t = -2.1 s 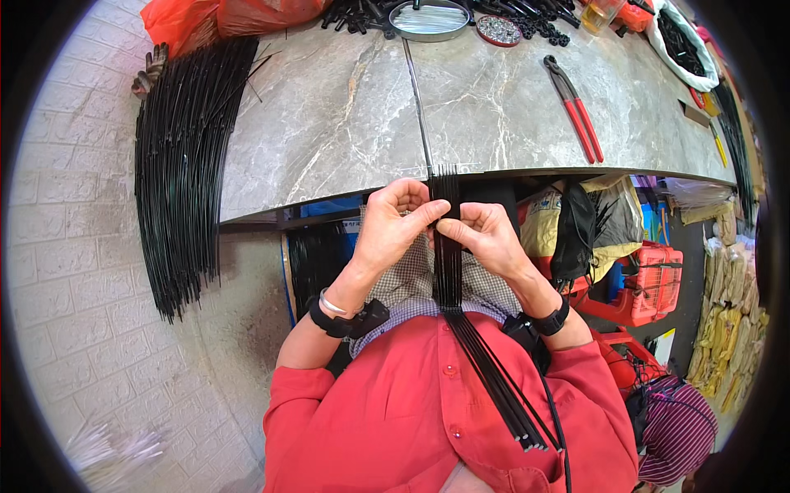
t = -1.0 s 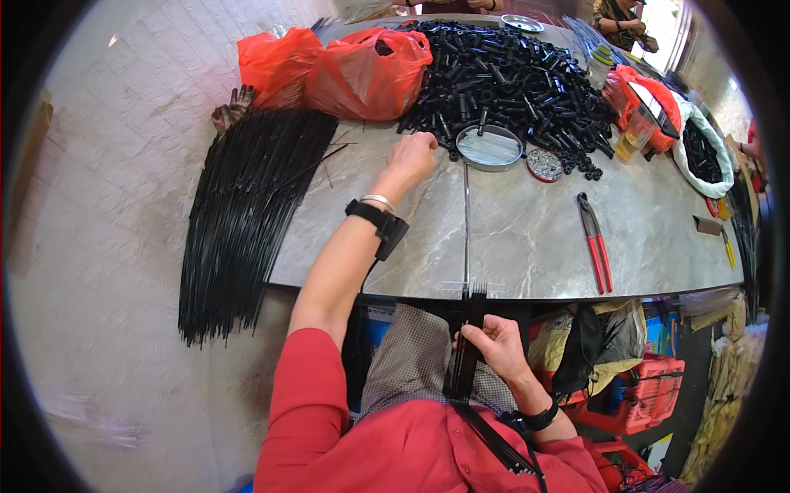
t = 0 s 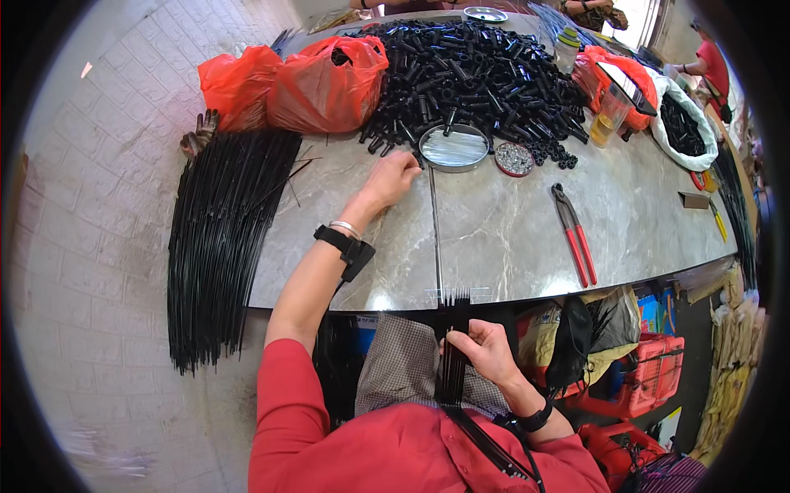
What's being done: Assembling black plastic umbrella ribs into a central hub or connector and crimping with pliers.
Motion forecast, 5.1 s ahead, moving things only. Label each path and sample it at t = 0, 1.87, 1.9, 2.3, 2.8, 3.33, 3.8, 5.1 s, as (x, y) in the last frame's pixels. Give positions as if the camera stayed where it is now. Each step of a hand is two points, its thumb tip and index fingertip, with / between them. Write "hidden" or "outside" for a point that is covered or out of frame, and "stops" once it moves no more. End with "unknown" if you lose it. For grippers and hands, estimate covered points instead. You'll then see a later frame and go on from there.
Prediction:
bundle of black umbrella ribs threaded with wire: (451, 385) (444, 392) (444, 392) (445, 393) (445, 393) (444, 395) (445, 397) (443, 403)
black plastic tubular hub: hidden (422, 292) (423, 292) (426, 292) (423, 295) (420, 296) (419, 302) (419, 308)
left hand: (417, 170)/(414, 168) (416, 295)/(426, 290) (417, 295)/(427, 290) (420, 296)/(432, 293) (411, 288)/(429, 293) (424, 314)/(432, 297) (422, 320)/(430, 303) (415, 326)/(423, 306)
right hand: (452, 335)/(448, 341) (440, 344)/(436, 348) (441, 344)/(437, 347) (441, 343)/(437, 344) (440, 342)/(436, 346) (438, 347)/(436, 350) (435, 350)/(429, 350) (430, 359)/(428, 351)

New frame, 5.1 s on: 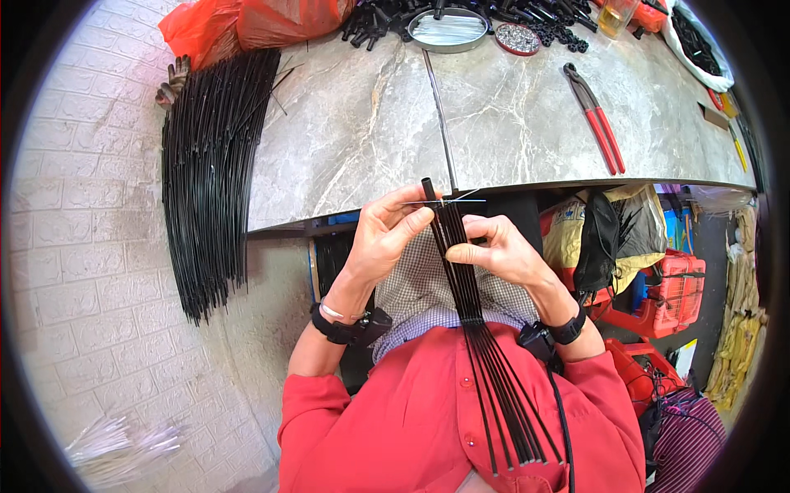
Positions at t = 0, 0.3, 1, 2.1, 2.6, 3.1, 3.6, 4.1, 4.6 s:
bundle of black umbrella ribs threaded with wire: (468, 306) (469, 305) (470, 311) (473, 217) (446, 283) (434, 276) (447, 237) (437, 250) (444, 243)
black plastic tubular hub: (430, 194) (424, 194) (417, 206) (482, 148) (453, 214) (442, 215) (444, 177) (426, 181) (449, 192)
left hand: (427, 214)/(434, 192) (425, 217)/(430, 191) (414, 224)/(425, 200) (465, 171)/(456, 124) (416, 244)/(420, 217) (442, 258)/(445, 217) (458, 212)/(457, 183) (443, 219)/(430, 166) (423, 198)/(437, 173)
right hand: (449, 254)/(445, 245) (449, 246)/(447, 229) (443, 242)/(442, 250) (488, 190)/(467, 188) (459, 261)/(437, 245) (448, 256)/(432, 237) (459, 218)/(445, 210) (437, 224)/(434, 218) (452, 234)/(445, 220)

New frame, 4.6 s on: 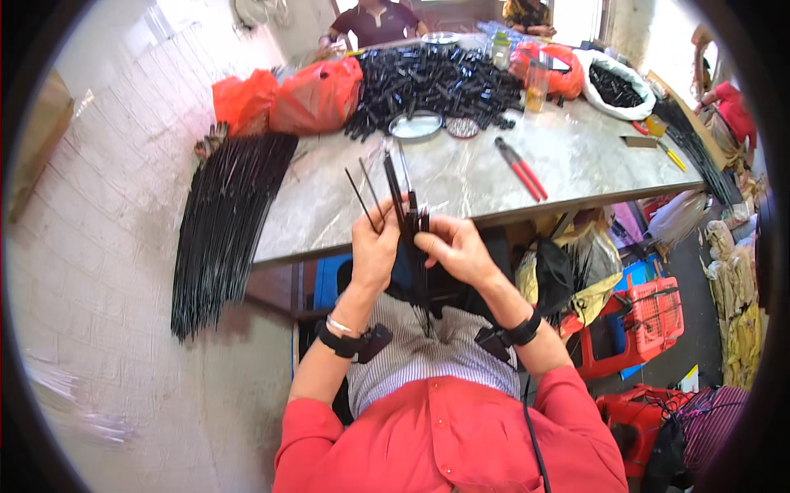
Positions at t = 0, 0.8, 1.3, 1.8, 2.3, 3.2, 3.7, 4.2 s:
bundle of black umbrella ribs threaded with wire: (412, 246) (398, 249) (394, 227) (402, 234) (402, 239) (404, 241) (416, 229) (400, 235)
black plastic tubular hub: (413, 207) (404, 242) (400, 212) (400, 208) (400, 204) (385, 190) (408, 199) (397, 198)
left hand: (396, 207)/(405, 194) (396, 239)/(394, 217) (403, 226)/(401, 204) (404, 216)/(404, 204) (408, 221)/(410, 208) (382, 204)/(382, 183) (414, 213)/(412, 193) (406, 211)/(404, 188)
right hand: (417, 239)/(413, 235) (418, 268)/(423, 256) (408, 241)/(414, 232) (413, 232)/(413, 233) (413, 235)/(410, 234) (412, 216)/(411, 214) (431, 217)/(429, 215) (413, 222)/(411, 222)

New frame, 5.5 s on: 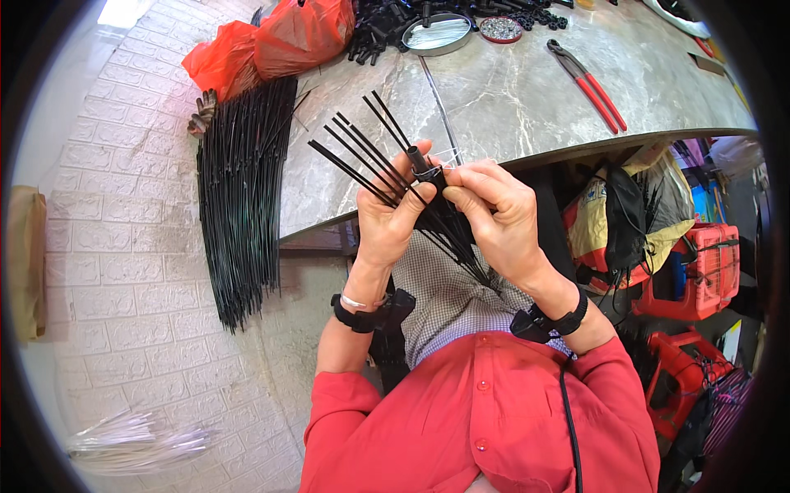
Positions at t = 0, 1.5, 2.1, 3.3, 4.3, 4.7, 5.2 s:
bundle of black umbrella ribs threaded with wire: (432, 210) (414, 225) (419, 188) (425, 235) (476, 193) (467, 199) (438, 199)
black plastic tubular hub: (421, 164) (400, 186) (382, 150) (405, 210) (472, 164) (460, 175) (432, 170)
left hand: (434, 186)/(423, 146) (412, 213)/(409, 165) (379, 157)/(394, 141) (398, 233)/(441, 184) (466, 172)/(457, 131) (466, 184)/(460, 145) (436, 179)/(458, 181)
right hand: (452, 193)/(449, 175) (429, 207)/(436, 191) (437, 180)/(424, 221) (459, 247)/(425, 213) (495, 184)/(497, 161) (482, 177)/(485, 193) (554, 108)/(571, 83)

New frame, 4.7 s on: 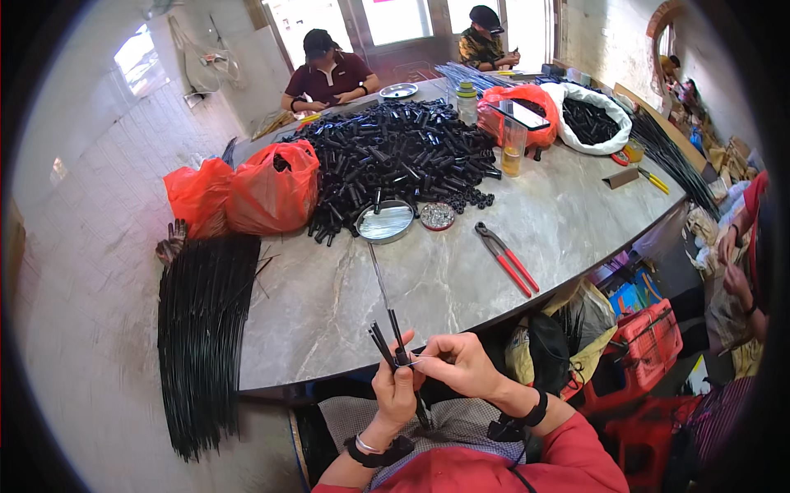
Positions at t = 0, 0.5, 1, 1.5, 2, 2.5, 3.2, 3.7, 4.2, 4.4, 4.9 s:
bundle of black umbrella ribs threaded with wire: (407, 376) (384, 375) (314, 411) (339, 376) (380, 391) (385, 376) (382, 360) (373, 356) (371, 357) (370, 360) (376, 364)
black plastic tubular hub: (401, 357) (379, 353) (364, 360) (343, 370) (380, 378) (390, 366) (383, 350) (374, 346) (371, 345) (368, 346) (375, 352)
red-handled pliers: (507, 259) (507, 259) (492, 252) (510, 314) (459, 387) (464, 376) (448, 375) (439, 374) (432, 382) (436, 381) (439, 384)
left hand: (406, 366)/(401, 333) (383, 362)/(400, 360) (204, 403)/(230, 380) (323, 411)/(367, 352) (350, 396)/(410, 354) (366, 372)/(418, 353) (357, 359)/(411, 340) (349, 353)/(403, 337) (341, 346)/(401, 336) (336, 345)/(402, 342) (346, 357)/(405, 346)
right hand: (418, 360)/(421, 370) (477, 283)/(492, 259) (486, 265)/(502, 256) (514, 333)/(499, 313) (490, 402)/(472, 374) (492, 406)/(483, 378) (466, 408)/(471, 388) (455, 407)/(467, 383) (454, 421)/(459, 401) (457, 417)/(454, 391) (456, 419)/(459, 394)

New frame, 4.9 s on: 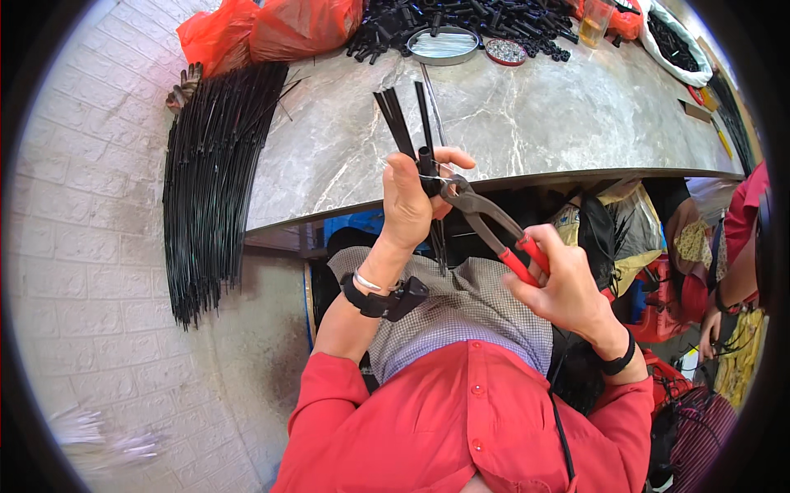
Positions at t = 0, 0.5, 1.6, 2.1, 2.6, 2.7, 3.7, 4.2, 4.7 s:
bundle of black umbrella ribs threaded with wire: (426, 182) (427, 182) (439, 186) (435, 190) (444, 191) (446, 191) (404, 206) (421, 205) (424, 194)
black plastic tubular hub: (427, 166) (429, 167) (445, 182) (435, 170) (450, 183) (451, 181) (400, 182) (423, 190) (427, 184)
red-handled pliers: (496, 230) (504, 231) (512, 244) (509, 247) (525, 254) (521, 253) (544, 170) (502, 291) (510, 275)
left hand: (391, 159)/(463, 171) (391, 158)/(466, 171) (418, 170)/(476, 190) (398, 157)/(478, 178) (418, 164)/(482, 192) (426, 166)/(481, 193) (364, 191)/(450, 185) (396, 186)/(462, 198) (398, 178)/(464, 194)
right hand: (507, 283)/(516, 251) (531, 263)/(523, 241) (540, 274)/(525, 266) (531, 274)/(529, 288) (547, 276)/(548, 291) (542, 276)/(547, 290) (547, 196)/(542, 196) (542, 318)/(507, 305) (554, 296)/(518, 297)

